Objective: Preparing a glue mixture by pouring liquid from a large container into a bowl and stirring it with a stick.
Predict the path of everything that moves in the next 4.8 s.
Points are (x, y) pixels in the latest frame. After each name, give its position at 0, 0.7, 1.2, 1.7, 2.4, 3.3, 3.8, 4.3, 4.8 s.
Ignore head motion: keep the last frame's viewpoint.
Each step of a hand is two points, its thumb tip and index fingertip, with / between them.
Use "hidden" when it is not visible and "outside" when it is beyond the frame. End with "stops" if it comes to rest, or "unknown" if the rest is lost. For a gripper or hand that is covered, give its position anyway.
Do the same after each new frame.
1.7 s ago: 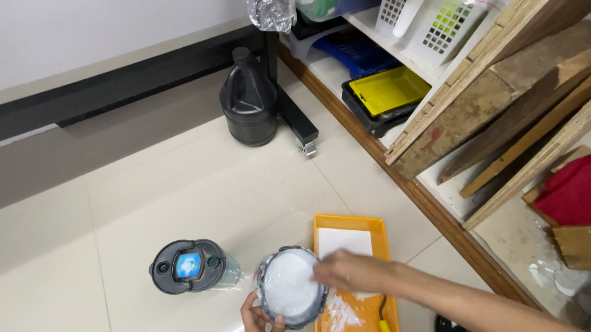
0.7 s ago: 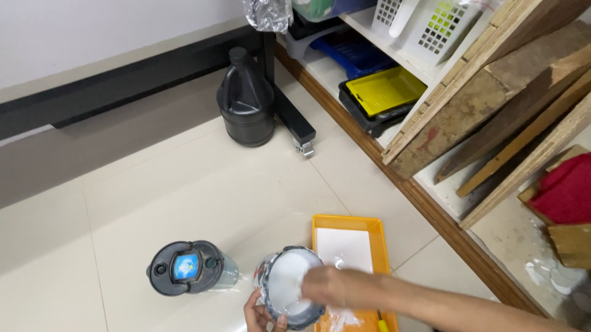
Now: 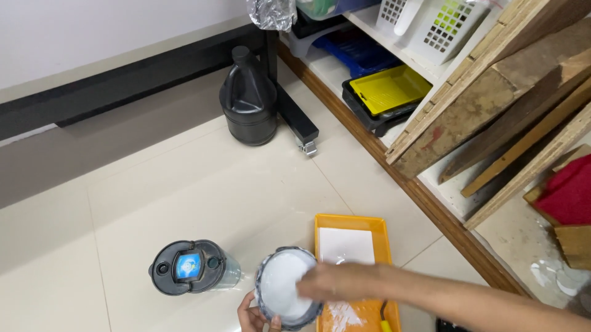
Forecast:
blue water bottle with black lid: (196, 268) (196, 268) (216, 285) (184, 309) (189, 303) (208, 296) (187, 257) stops
thin wooden stirring stick: (299, 290) (296, 268) (298, 264) (297, 264) (300, 263) (292, 272) (282, 271) (278, 272) (304, 288)
left hand: (277, 314)/(253, 291) (249, 307)/(215, 303) (229, 306)/(199, 268) (184, 314)/(221, 277) (194, 316)/(227, 271) (211, 321)/(212, 270) (223, 277)/(200, 253) (246, 306)/(229, 297) (267, 324)/(254, 310)
right hand: (304, 299)/(312, 300) (284, 273)/(306, 273) (288, 265)/(306, 269) (285, 263)/(303, 272) (288, 264)/(305, 271) (289, 272)/(304, 278) (281, 276)/(296, 278) (279, 276)/(292, 277) (302, 295)/(316, 296)

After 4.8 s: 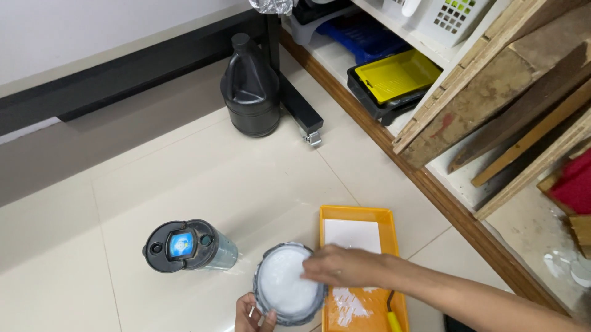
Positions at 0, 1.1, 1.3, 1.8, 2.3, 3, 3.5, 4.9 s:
thin wooden stirring stick: (307, 277) (311, 307) (305, 309) (313, 274) (317, 265) (300, 307) (295, 290) (303, 268)
left hand: (273, 312)/(259, 299) (286, 318)/(269, 307) (287, 317)/(269, 303) (285, 316)/(268, 306) (289, 318)/(272, 307) (286, 315)/(270, 304) (286, 315)/(268, 304) (284, 314)/(265, 309)
right hand: (305, 284)/(320, 285) (326, 316)/(327, 316) (322, 313)/(324, 309) (324, 296)/(325, 296) (317, 282)/(331, 286) (306, 301)/(321, 303) (300, 294)/(309, 291) (310, 264)/(312, 276)

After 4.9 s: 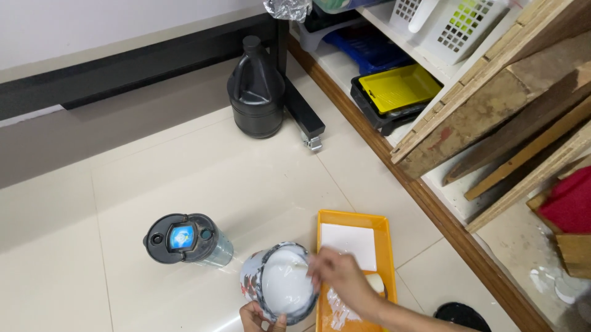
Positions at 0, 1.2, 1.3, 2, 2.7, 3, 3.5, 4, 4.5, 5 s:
thin wooden stirring stick: (306, 268) (296, 295) (306, 286) (284, 264) (299, 277) (297, 284) (294, 287) (284, 273) (294, 285) (298, 311)
left hand: (280, 315)/(261, 309) (270, 313)/(253, 306) (269, 315)/(253, 306) (274, 314)/(258, 305) (268, 312)/(253, 303) (267, 315)/(253, 306) (273, 312)/(259, 303) (272, 318)/(258, 307) stops
right hand: (313, 264)/(314, 276) (304, 295)/(311, 298) (305, 293)/(319, 294) (282, 267)/(298, 268) (293, 283)/(316, 280) (292, 290)/(313, 289) (282, 285)/(303, 287) (286, 280)/(297, 279) (293, 293)/(306, 294) (305, 309)/(318, 307)

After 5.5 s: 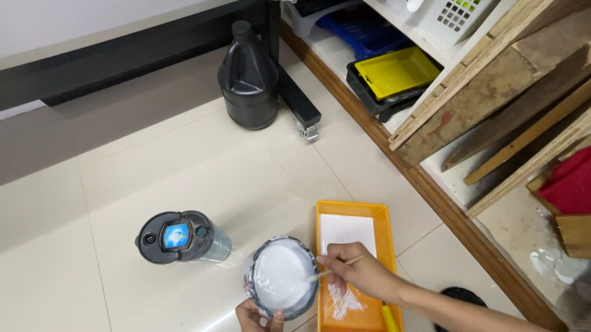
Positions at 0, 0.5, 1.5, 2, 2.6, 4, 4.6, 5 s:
round can of white mixture: (282, 278) (283, 280) (279, 283) (288, 277) (289, 273) (295, 273) stops
thin wooden stirring stick: (331, 269) (329, 263) (305, 288) (293, 305) (305, 261) (326, 248) (341, 269) (313, 243)
left hand: (277, 310)/(257, 307) (281, 315)/(260, 310) (273, 316)/(256, 307) (284, 311)/(267, 297) (282, 304)/(266, 291) (286, 305)/(272, 293) stops
right hand: (321, 259)/(331, 276) (319, 251)/(324, 269) (308, 296)/(316, 296) (303, 298)/(304, 301) (312, 272)/(312, 273) (327, 256)/(341, 254) (344, 276)/(359, 279) (314, 250)/(335, 250)

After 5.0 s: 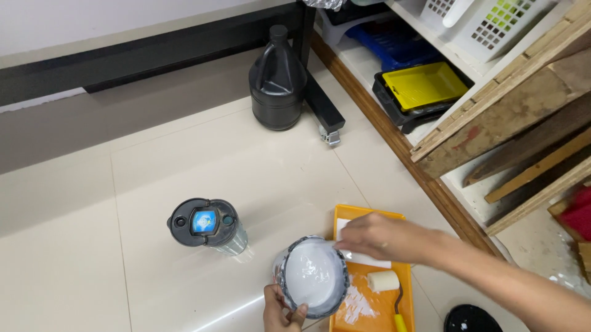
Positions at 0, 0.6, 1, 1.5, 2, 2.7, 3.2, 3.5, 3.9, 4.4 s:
blue water bottle with black lid: (209, 227) (209, 227) (209, 227) (209, 227) (209, 227) (209, 227) (225, 244) (226, 281) stops
thin wooden stirring stick: (339, 243) (324, 243) (310, 277) (317, 257) (311, 257) (318, 300) (316, 255) (315, 276) (317, 277) (314, 296)
left hand: (300, 307)/(285, 293) (293, 306)/(282, 292) (295, 307)/(283, 293) (290, 308)/(280, 292) (287, 308)/(278, 292) (247, 262)/(189, 255) (245, 273)/(223, 234) (240, 310)/(240, 253) (234, 310)/(252, 250) (237, 309)/(255, 250)
right hand: (340, 251)/(360, 253) (321, 256)/(336, 264) (311, 274)/(335, 281) (320, 270)/(340, 273) (309, 268)/(326, 269) (321, 287)/(327, 291) (317, 264)/(332, 268) (315, 281)/(333, 283) (316, 280)/(334, 283) (313, 286)/(332, 287)

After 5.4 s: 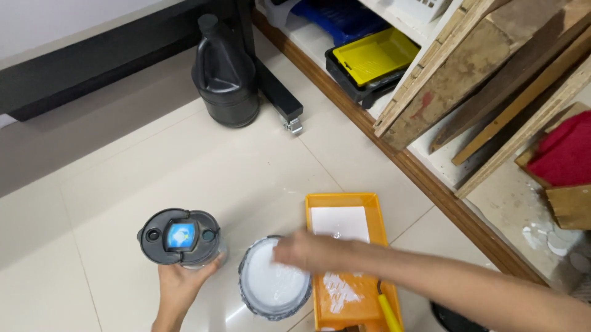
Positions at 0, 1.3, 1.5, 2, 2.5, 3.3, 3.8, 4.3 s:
thin wooden stirring stick: (277, 260) (260, 258) (259, 282) (271, 299) (270, 279) (274, 269) (274, 250) (277, 247)
left hand: (221, 262)/(198, 235) (252, 302)/(248, 290) (253, 302)/(248, 291) stops
right hand: (277, 266)/(296, 267) (258, 271)/(273, 271) (259, 287)/(272, 286) (267, 287)/(280, 289) (271, 275)/(285, 273) (274, 267)/(292, 265) (272, 260)/(291, 259) (274, 256)/(293, 256)

